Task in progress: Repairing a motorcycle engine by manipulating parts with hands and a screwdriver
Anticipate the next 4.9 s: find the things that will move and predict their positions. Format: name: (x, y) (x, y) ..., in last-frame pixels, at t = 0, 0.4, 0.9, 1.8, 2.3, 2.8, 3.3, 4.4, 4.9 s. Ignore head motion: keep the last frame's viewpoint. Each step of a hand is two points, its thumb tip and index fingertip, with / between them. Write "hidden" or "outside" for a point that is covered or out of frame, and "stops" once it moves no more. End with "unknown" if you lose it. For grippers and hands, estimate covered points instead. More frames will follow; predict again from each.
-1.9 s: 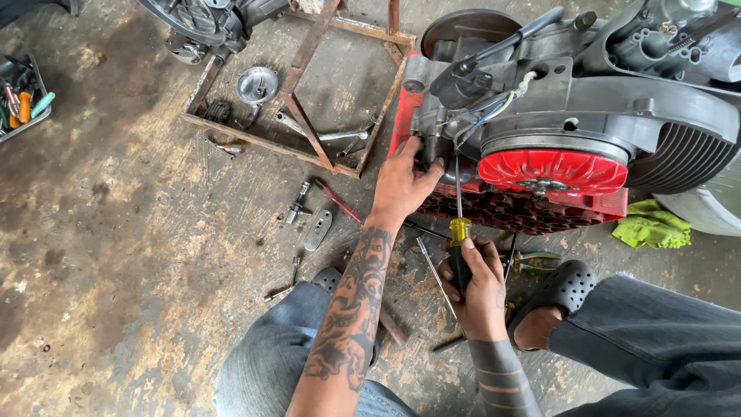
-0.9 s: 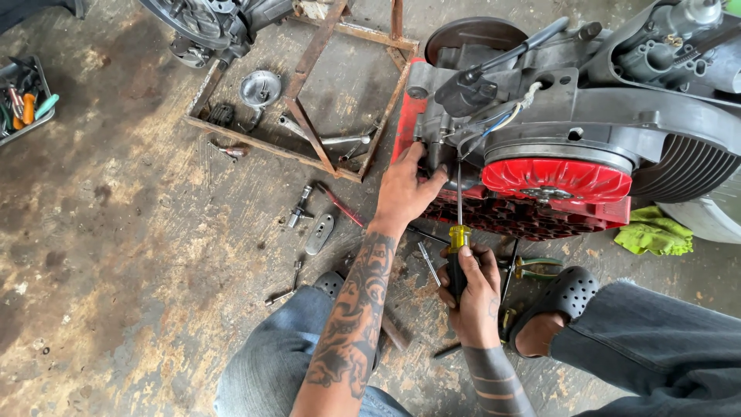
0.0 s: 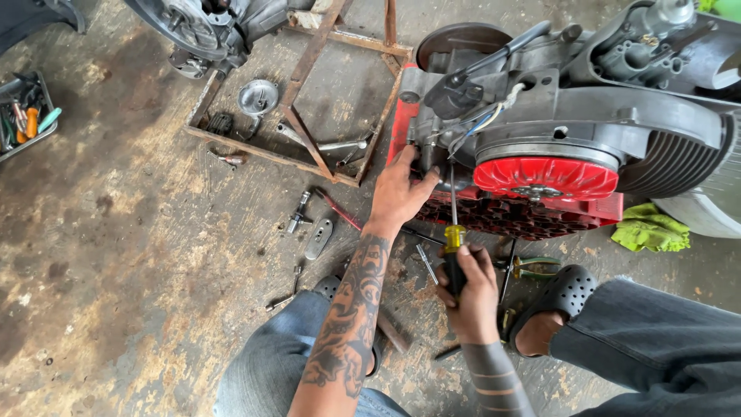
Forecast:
yellow and black handled screwdriver: (454, 236) (454, 236) (457, 236) (569, 331) (568, 334) (568, 330) (548, 314) (470, 242) (459, 270)
left hand: (435, 177)/(420, 165) (436, 176)/(419, 164) (438, 173)/(422, 162) (481, 186)/(431, 150) (482, 187)/(433, 148) (476, 188)/(433, 145) (373, 205)/(342, 154) (311, 240)/(294, 210) (359, 235)/(343, 202)
right hand: (468, 246)/(465, 246) (464, 248)/(464, 248) (475, 246)/(460, 245) (579, 356)/(572, 337) (582, 359)/(573, 338) (575, 354)/(574, 335) (567, 335)/(553, 311) (458, 238)/(450, 230) (451, 256)/(443, 252)

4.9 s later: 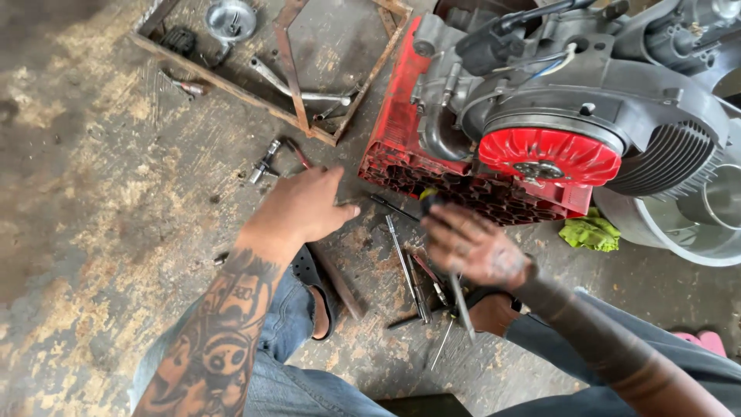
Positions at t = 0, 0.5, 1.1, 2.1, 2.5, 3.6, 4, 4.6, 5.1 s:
yellow and black handled screwdriver: (445, 257) (464, 240) (450, 230) (442, 223) (442, 222) (445, 221) (446, 219) (448, 220) (441, 220)
left hand: (352, 210)/(335, 173) (360, 219)/(347, 186) (431, 168)/(427, 103) (433, 175)/(430, 121) (436, 174)/(429, 124) (441, 171)/(432, 124) (438, 174)/(432, 125) (438, 173)/(432, 128) (439, 173)/(431, 131)
right hand: (437, 243)/(431, 237) (453, 233)/(438, 217) (439, 238)/(455, 196) (439, 224)/(452, 193) (442, 223)/(450, 194) (443, 221)/(453, 190) (446, 221)/(455, 191) (459, 219)/(458, 187) (447, 222)/(453, 191)

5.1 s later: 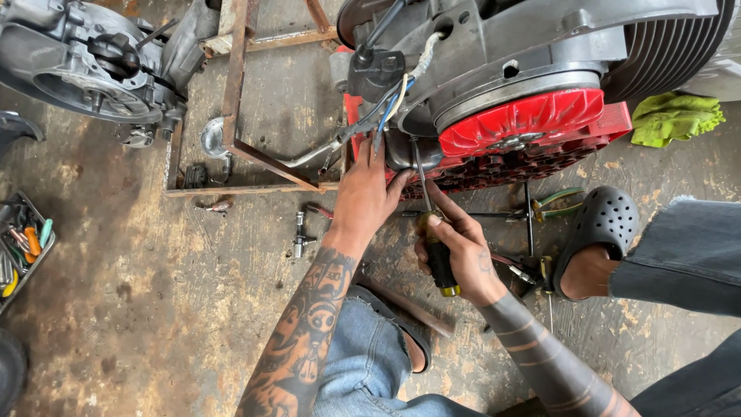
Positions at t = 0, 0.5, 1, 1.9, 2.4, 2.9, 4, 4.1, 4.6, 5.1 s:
yellow and black handled screwdriver: (431, 220) (436, 221) (509, 303) (544, 290) (529, 304) (498, 267) (495, 225) stops
red finned flywheel fan: (520, 124) (520, 124) (520, 124) (520, 124) (520, 124) (520, 124) (520, 124) (510, 118) (502, 106) (507, 93)
left hand: (410, 172)/(381, 135) (409, 173)/(378, 134) (405, 173)/(376, 148) (436, 188)/(395, 147) (455, 177)/(405, 141) (457, 193)/(416, 145) (471, 161)/(415, 130) (470, 149)/(417, 126) (424, 116)/(410, 129) (407, 66)/(421, 91)
right hand: (436, 220)/(430, 184) (449, 216)/(431, 182) (503, 313)/(486, 269) (545, 298)/(540, 291) (533, 308)/(519, 294) (500, 265)/(490, 260) (570, 143)/(553, 140) (557, 151)/(550, 133) (584, 48)/(572, 67) (616, 9)/(550, 61)

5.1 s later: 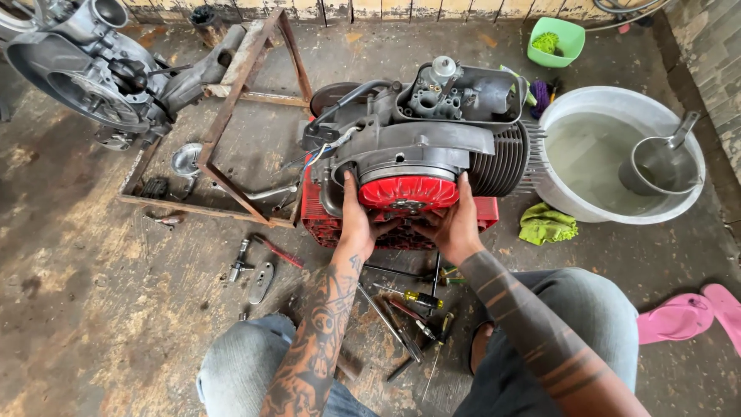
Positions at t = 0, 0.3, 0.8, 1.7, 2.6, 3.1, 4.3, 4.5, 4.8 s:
left hand: (348, 159)/(362, 176) (364, 159)/(368, 173) (371, 159)/(372, 176) (361, 154)/(369, 168) (366, 181)/(354, 187) (404, 208)/(364, 192) (407, 205)/(368, 196) (410, 205)/(368, 193) (425, 206)/(374, 187)
right hand: (468, 163)/(446, 180) (461, 165)/(442, 172) (465, 162)/(443, 172) (462, 164)/(453, 177) (455, 183)/(465, 186) (459, 195)/(467, 195) (466, 184)/(469, 190) (467, 185)/(465, 191) (472, 187)/(446, 196)

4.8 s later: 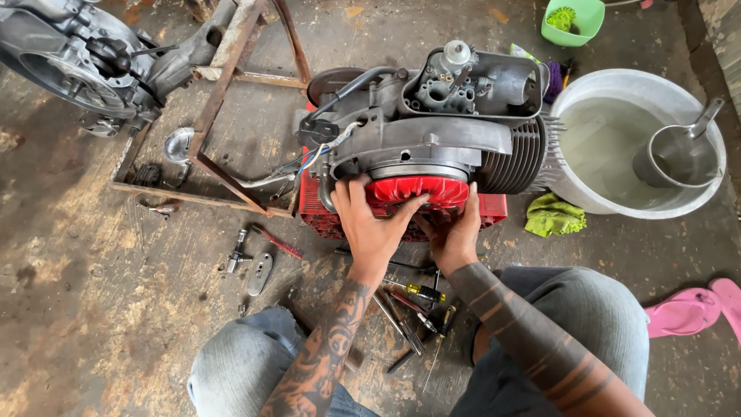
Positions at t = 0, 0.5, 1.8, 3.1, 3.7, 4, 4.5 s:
left hand: (430, 201)/(376, 180) (457, 195)/(415, 185) (434, 210)/(387, 187) (426, 209)/(390, 172) (428, 215)/(377, 192) stops
right hand: (480, 180)/(451, 187) (471, 191)/(443, 189) (492, 175)/(443, 182) (456, 193)/(417, 201) (475, 182)/(471, 197) (462, 188)/(475, 189) (464, 192)/(467, 196)

